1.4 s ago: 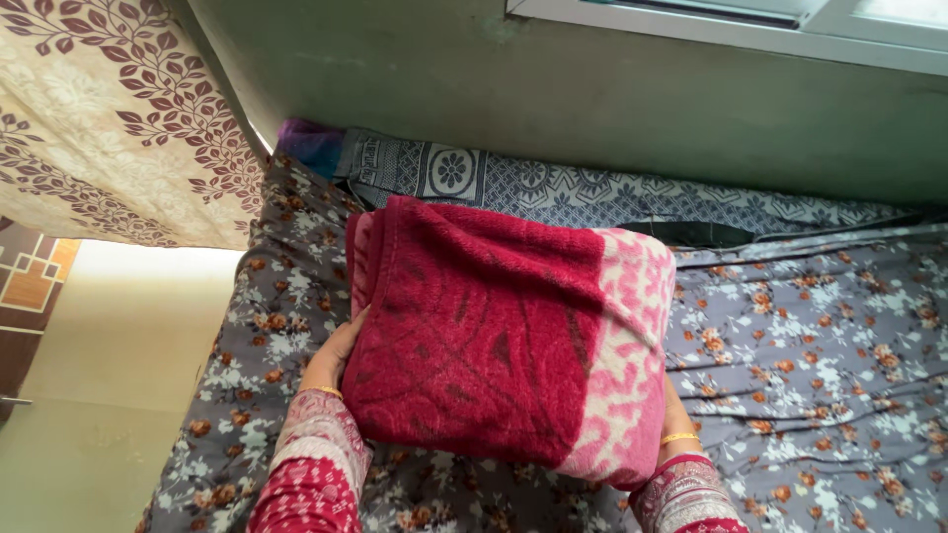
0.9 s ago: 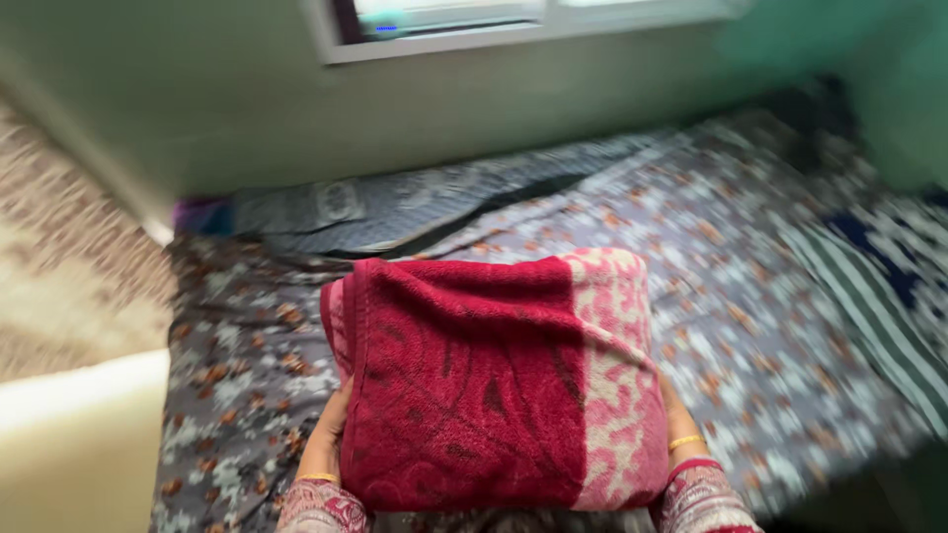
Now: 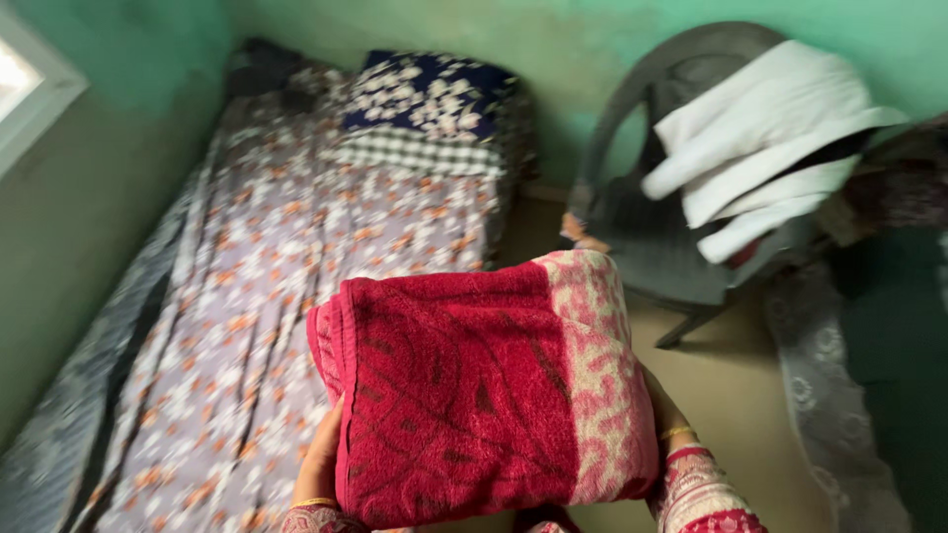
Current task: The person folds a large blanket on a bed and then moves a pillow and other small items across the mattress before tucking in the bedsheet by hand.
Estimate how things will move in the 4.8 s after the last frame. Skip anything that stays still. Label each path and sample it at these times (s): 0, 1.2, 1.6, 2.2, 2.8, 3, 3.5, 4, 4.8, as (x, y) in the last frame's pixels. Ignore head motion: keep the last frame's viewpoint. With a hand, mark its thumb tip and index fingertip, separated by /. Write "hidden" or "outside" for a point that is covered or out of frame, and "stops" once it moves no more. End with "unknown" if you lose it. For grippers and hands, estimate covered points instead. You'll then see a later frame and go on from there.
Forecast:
folded red and pink blanket: (489, 388) (638, 202) (636, 191) (638, 204) (610, 241) stops
navy floral pillow: (430, 95) (430, 95) (430, 95) (430, 95) (430, 95) (430, 95) (452, 93) (459, 149) (485, 103)
left hand: (352, 387)/(373, 399) (566, 110)/(560, 133) (616, 126)/(581, 126) (556, 146)/(537, 140) (448, 140)/(434, 143) (432, 141)/(419, 147) (424, 140)/(418, 154) (411, 130)/(396, 151) (428, 89)/(432, 92)
right hand: (639, 346)/(613, 358) (798, 197)/(778, 217) (672, 182)/(715, 172) (664, 165)/(695, 153) (508, 113)/(527, 105) (500, 106)/(521, 118) (496, 112)/(499, 130) (506, 175)/(503, 190) (558, 69)/(554, 84)

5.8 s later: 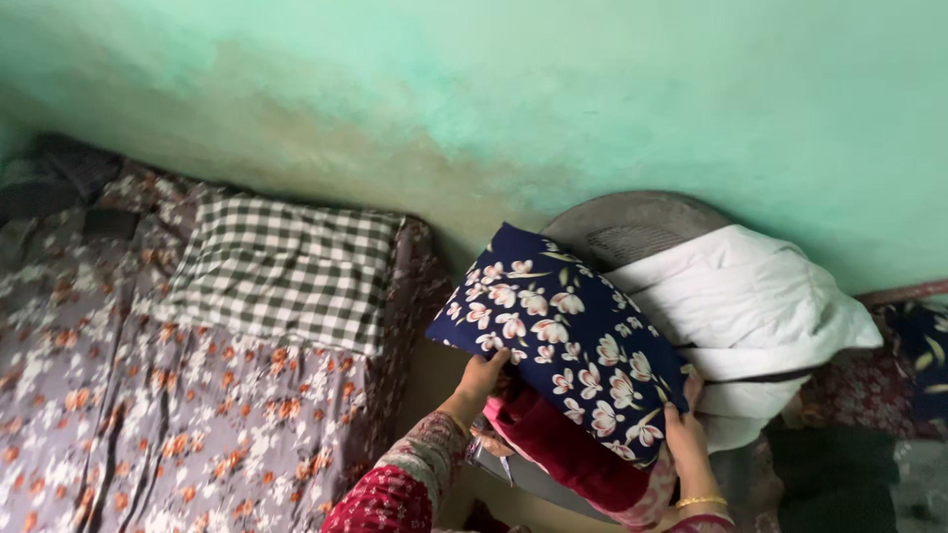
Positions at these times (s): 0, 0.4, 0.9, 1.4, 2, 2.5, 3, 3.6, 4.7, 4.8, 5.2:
navy floral pillow: (563, 338) (562, 333) (546, 316) stops
green and white checkered pillow: (284, 272) (284, 272) (284, 272) (285, 291) (253, 298) (320, 367) (359, 320) (543, 301) stops
left hand: (507, 350)/(503, 365) (413, 361)/(421, 359) (261, 394)/(274, 390) (192, 429)/(208, 424) (208, 400)/(227, 400) (238, 385)/(262, 382) (247, 341)/(270, 327) (466, 298)/(467, 294) (183, 438)/(189, 428) (145, 460)/(154, 449) (61, 518)/(81, 503)
right hand: (665, 390)/(671, 399) (619, 343)/(654, 320) (347, 338)/(364, 300) (315, 319)/(348, 325) (283, 320)/(300, 317) (381, 369)/(387, 369) (434, 317)/(433, 297) (676, 348)/(676, 334) (361, 346)/(363, 325) (315, 369)/(315, 348) (213, 421)/(215, 399)

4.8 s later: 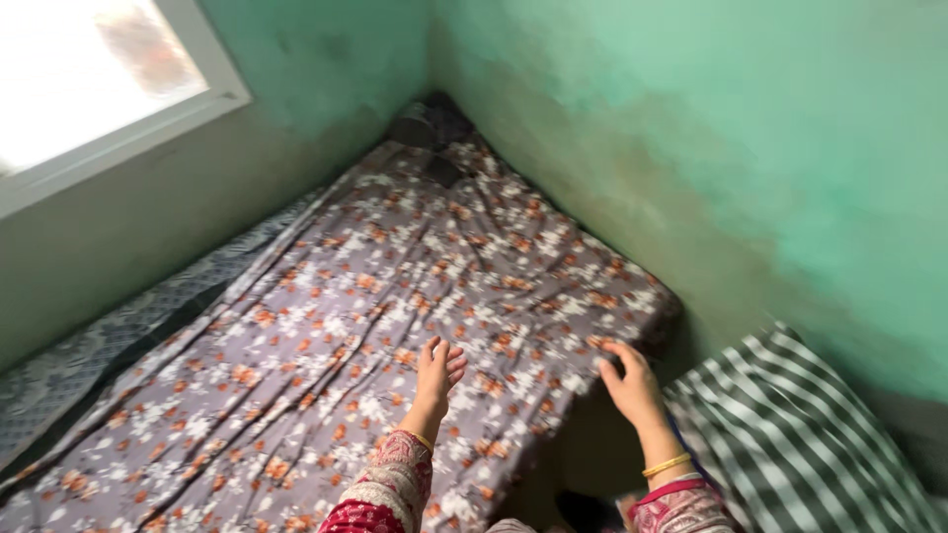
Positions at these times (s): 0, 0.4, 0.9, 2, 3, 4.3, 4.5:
dark brown wallet: (443, 172) (443, 172) (443, 172) (443, 172) (428, 152) (424, 252) (424, 252)
grey patterned cap with checked cloth: (427, 123) (427, 123) (427, 123) (427, 123) (427, 123) (427, 123) (394, 101)
left hand: (445, 340)/(440, 334) (376, 340)/(377, 336) (389, 296)/(385, 296) (416, 265)/(395, 247) (417, 254)/(396, 242) (409, 254)/(387, 250) (407, 256)/(385, 250)
right hand: (605, 360)/(611, 345) (498, 344)/(502, 328) (486, 298)/(488, 285) (464, 195)/(464, 171) (430, 172)/(431, 145) (420, 191)/(417, 175) (423, 145)/(423, 116)

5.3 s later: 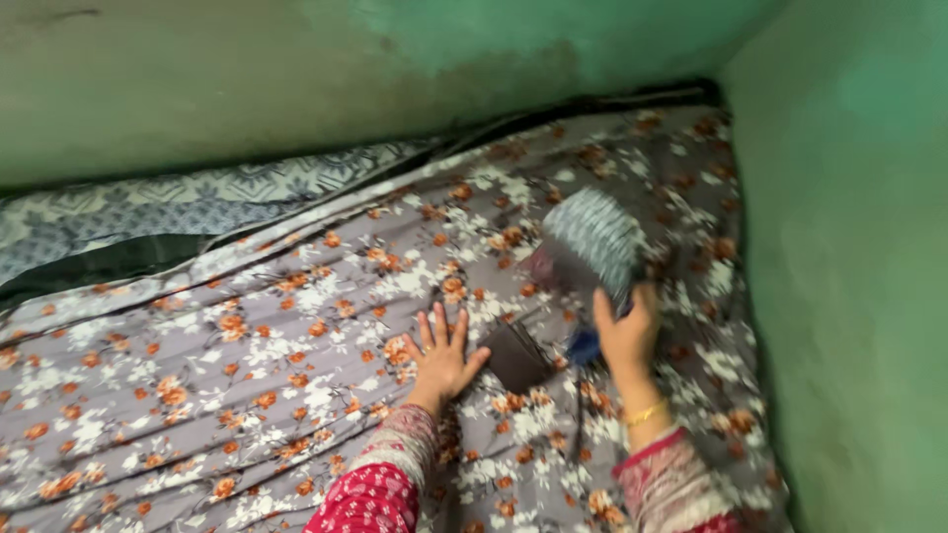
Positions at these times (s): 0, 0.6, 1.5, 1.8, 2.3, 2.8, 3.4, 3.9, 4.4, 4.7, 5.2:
dark brown wallet: (515, 357) (522, 399) (533, 478) outside outside outside outside outside outside stops
grey patterned cap with checked cloth: (590, 259) (544, 367) (575, 486) outside outside outside outside outside outside outside outside
left hand: (487, 351)/(462, 312) (515, 390)/(502, 349) (544, 513)/(536, 461) outside outside outside outside outside outside outside outside
right hand: (600, 289)/(623, 285) (570, 396)/(592, 373) outside/(576, 517) outside outside outside outside outside outside outside outside

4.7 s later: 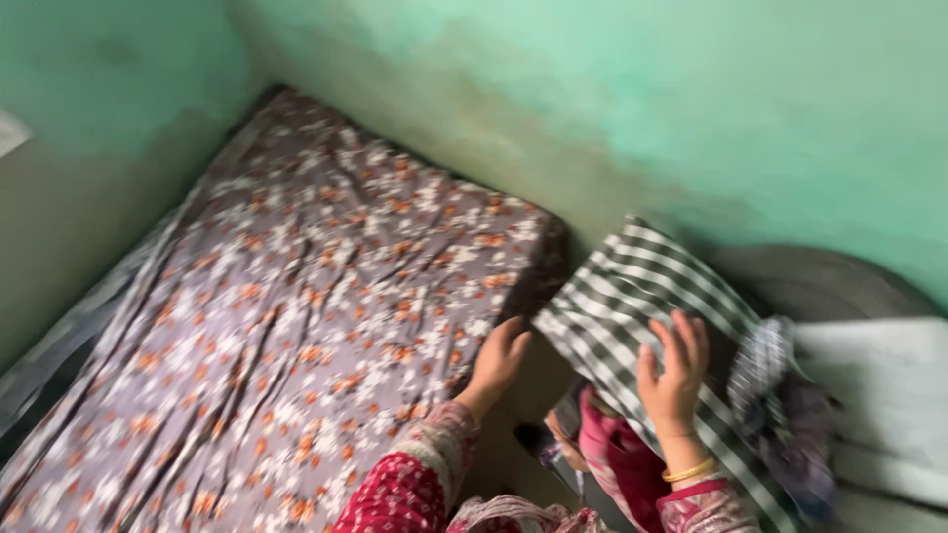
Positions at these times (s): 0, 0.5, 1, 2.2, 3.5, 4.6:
left hand: (526, 338)/(515, 322) (337, 430)/(321, 421) (241, 451)/(226, 446) (92, 363)/(77, 355) outside (2, 302)/outside
right hand: (644, 349)/(654, 326) (432, 391)/(427, 370) (367, 409)/(364, 392) (182, 304)/(171, 291) (79, 281)/(63, 259) (58, 242)/(71, 227)

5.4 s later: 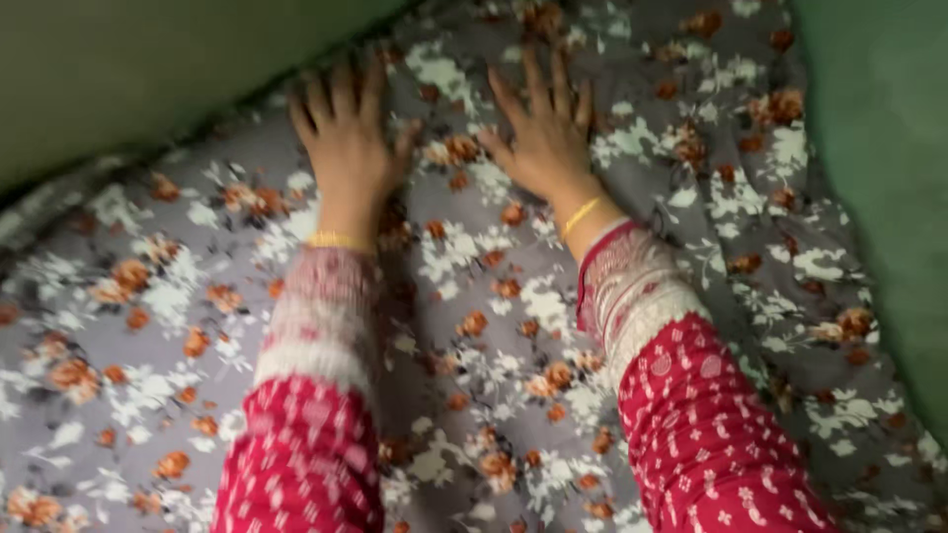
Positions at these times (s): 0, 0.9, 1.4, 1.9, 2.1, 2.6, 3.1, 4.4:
left hand: (419, 135)/(376, 67) (493, 98)/(457, 52) (482, 103)/(447, 52) (485, 110)/(451, 61) (477, 111)/(446, 61) (463, 120)/(434, 82) (577, 214)/(550, 174) (692, 294)/(664, 247)

